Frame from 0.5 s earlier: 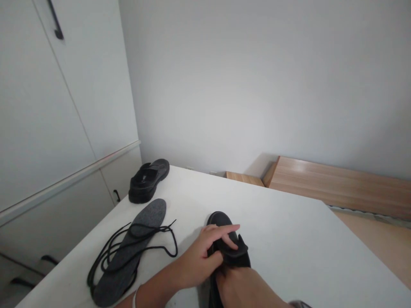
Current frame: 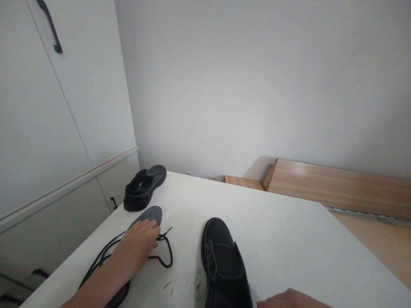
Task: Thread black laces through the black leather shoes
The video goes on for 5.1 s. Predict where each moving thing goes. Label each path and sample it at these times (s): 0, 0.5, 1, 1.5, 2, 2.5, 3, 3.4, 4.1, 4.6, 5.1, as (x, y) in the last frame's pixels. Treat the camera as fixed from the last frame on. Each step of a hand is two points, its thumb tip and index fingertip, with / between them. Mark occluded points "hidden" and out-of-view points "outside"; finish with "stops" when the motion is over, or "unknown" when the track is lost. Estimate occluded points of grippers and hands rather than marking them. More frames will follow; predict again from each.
black shoelace: (157, 244) (170, 252) (231, 270) (239, 238) (223, 237) (222, 237) (223, 237) (223, 237) (228, 234) (228, 238) (248, 233)
left hand: (151, 241)/(157, 242) (184, 224)/(183, 227) (202, 189)/(202, 189) (150, 180)/(149, 179) (204, 237)/(204, 245) (206, 241)/(205, 249) (206, 241)/(208, 248) (220, 246)/(217, 244) (230, 228)/(231, 234) (227, 220)/(227, 220) (223, 209)/(221, 209)

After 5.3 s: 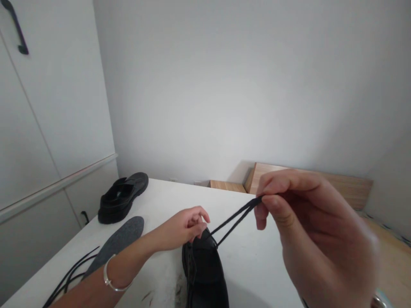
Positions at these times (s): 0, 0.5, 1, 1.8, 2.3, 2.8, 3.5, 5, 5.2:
black leather shoe: (205, 274) (206, 271) (201, 261) stops
black shoelace: (232, 222) (216, 195) (224, 176) (216, 219) (205, 231) (202, 232) stops
left hand: (209, 224)/(208, 226) (223, 272)/(215, 244) (215, 230)/(207, 207) (170, 146)/(179, 145) (114, 181)/(116, 186) (185, 233)/(188, 239) (185, 235)/(188, 243) (184, 242)/(195, 238) (180, 240)/(189, 240)
right hand: (264, 193)/(265, 194) (244, 128)/(240, 129) (249, 117)/(248, 119) (296, 173)/(300, 168) (300, 234)/(302, 230) (222, 240)/(217, 244) (222, 239)/(214, 244) (222, 250)/(208, 241) (224, 251)/(210, 242)

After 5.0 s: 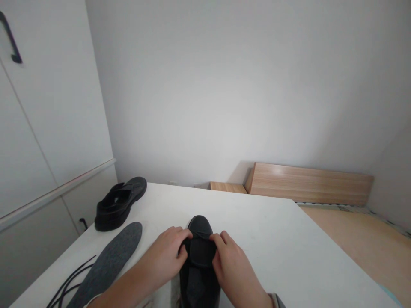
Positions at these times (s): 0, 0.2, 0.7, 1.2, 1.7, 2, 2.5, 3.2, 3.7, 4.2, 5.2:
black shoelace: (201, 237) (201, 237) (202, 235) (204, 236) (213, 234) (213, 234) (209, 228) (202, 237) stops
left hand: (183, 247)/(194, 242) (179, 245)/(189, 245) (185, 240)/(192, 245) (197, 209)/(199, 217) (217, 200)/(221, 208) (220, 207)/(221, 215) (212, 211)/(219, 212) (169, 199)/(172, 206) (155, 224)/(155, 228) (183, 244)/(186, 250) (189, 254)/(199, 249)
right hand: (222, 254)/(208, 245) (224, 255)/(209, 246) (223, 245)/(211, 241) (216, 225)/(212, 230) (224, 207)/(221, 212) (220, 212)/(221, 216) (218, 215)/(217, 208) (266, 220)/(262, 221) (256, 232)/(253, 232) (221, 247)/(215, 251) (214, 251)/(204, 247)

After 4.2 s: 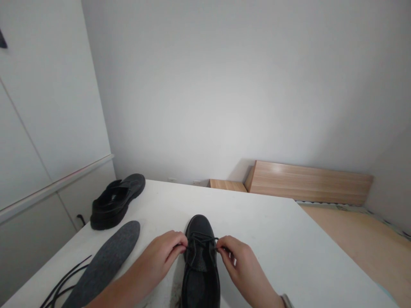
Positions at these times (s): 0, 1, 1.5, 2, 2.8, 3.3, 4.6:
black leather shoe: (201, 264) (201, 265) (200, 267) (203, 273) (203, 273) (203, 273) (201, 268)
black shoelace: (202, 241) (202, 241) (202, 238) (213, 244) (213, 242) (202, 247) (201, 244)
left hand: (183, 245)/(186, 252) (189, 257)/(199, 251) (190, 249)/(197, 252) (203, 222)/(206, 225) (213, 237)/(216, 229) (170, 226)/(171, 235) (184, 266)/(198, 262)
right hand: (222, 249)/(216, 253) (215, 253)/(205, 249) (214, 252)/(204, 252) (234, 223)/(228, 228) (214, 234)/(214, 235) (246, 232)/(245, 240) (219, 268)/(203, 263)

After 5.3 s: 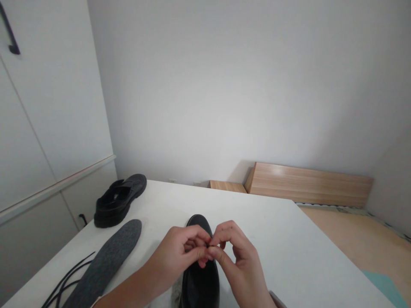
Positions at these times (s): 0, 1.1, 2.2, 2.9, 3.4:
left hand: (214, 248)/(213, 249) (206, 251)/(213, 258) (209, 250)/(209, 246) (212, 253)/(206, 261) (203, 254)/(204, 255)
right hand: (209, 244)/(212, 252) (207, 246)/(205, 247) (207, 243)/(206, 245) (210, 243)/(209, 247) (208, 254)/(208, 256)

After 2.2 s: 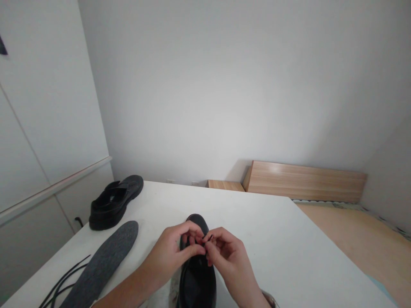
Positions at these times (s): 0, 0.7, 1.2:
left hand: (206, 248)/(205, 244) (208, 251)/(203, 259) (200, 253)/(201, 253)
right hand: (203, 241)/(202, 244) (206, 241)/(205, 245) (205, 252)/(205, 255)

